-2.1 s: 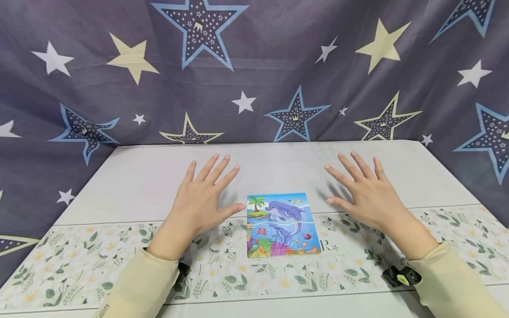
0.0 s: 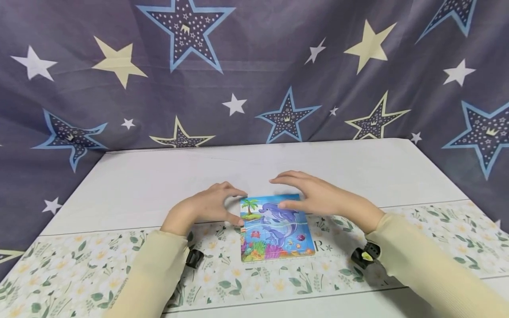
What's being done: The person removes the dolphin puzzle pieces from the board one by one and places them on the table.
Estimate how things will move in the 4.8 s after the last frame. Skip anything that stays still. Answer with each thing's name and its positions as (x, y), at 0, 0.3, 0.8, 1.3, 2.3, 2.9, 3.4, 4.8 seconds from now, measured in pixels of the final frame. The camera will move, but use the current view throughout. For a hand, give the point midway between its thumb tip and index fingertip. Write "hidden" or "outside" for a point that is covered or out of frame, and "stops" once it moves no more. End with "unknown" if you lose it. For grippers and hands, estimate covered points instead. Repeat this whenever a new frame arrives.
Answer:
right hand: (268, 193) (258, 200) (248, 206) (248, 209) (247, 209) (247, 209) (247, 209) (249, 201)

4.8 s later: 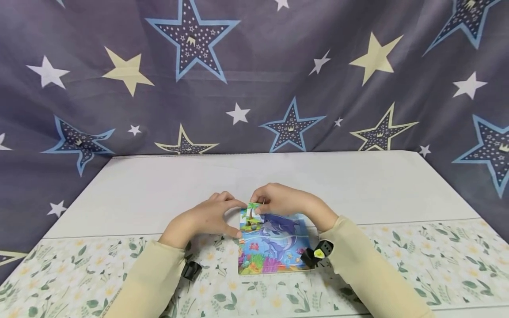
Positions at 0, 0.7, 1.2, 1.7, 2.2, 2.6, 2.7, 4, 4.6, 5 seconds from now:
palm tree puzzle piece: (254, 212) (286, 193) (301, 185) (312, 181) (317, 176) (314, 178) (313, 177) (310, 177) stops
right hand: (249, 210) (281, 190) (296, 182) (308, 177) (315, 172) (312, 172) (311, 171) (310, 172) (313, 171) (302, 178)

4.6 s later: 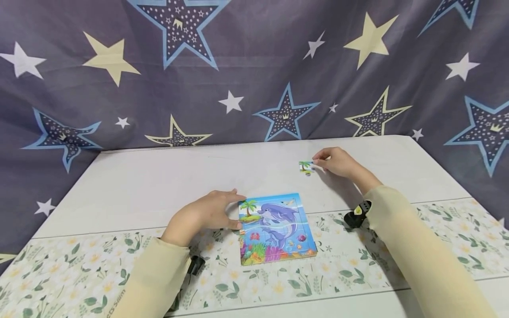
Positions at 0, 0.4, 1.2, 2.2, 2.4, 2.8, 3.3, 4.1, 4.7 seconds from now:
dolphin head puzzle piece: (270, 204) (270, 204) (270, 204) (266, 205) (266, 205) (266, 205) (268, 204) (271, 202) (287, 189)
right hand: (308, 160) (298, 167) (262, 197) (254, 213) (254, 213) (254, 211) (258, 205) (266, 198) (281, 184)

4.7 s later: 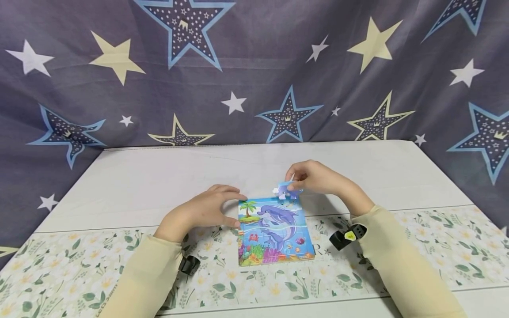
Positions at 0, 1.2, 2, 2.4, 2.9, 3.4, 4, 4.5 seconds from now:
dolphin head puzzle piece: (288, 191) (312, 172) (326, 166) (327, 165) (331, 167) (328, 167) (328, 169) (328, 171)
right hand: (282, 186) (306, 167) (321, 161) (322, 160) (326, 160) (323, 162) (323, 160) (316, 164)

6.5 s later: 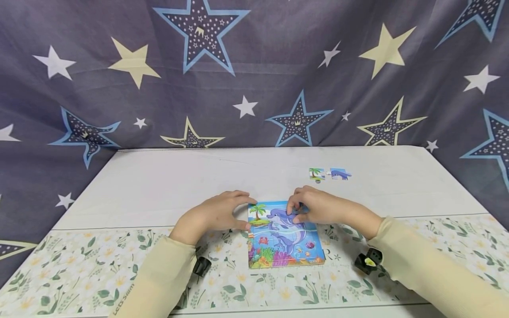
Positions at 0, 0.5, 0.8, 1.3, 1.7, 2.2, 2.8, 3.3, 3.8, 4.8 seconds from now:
right hand: (286, 219) (287, 219) (287, 219) (288, 220) (288, 220) (288, 220) (285, 212) (286, 212) (288, 210) (291, 198)

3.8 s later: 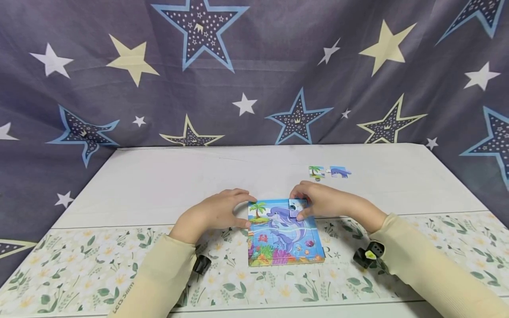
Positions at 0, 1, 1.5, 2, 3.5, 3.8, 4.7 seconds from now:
dolphin back and sky puzzle piece: (298, 207) (301, 198) (308, 196) (317, 193) (355, 177) (360, 173) (360, 168)
right hand: (288, 209) (291, 197) (298, 196) (306, 194) (345, 177) (350, 172) (351, 165)

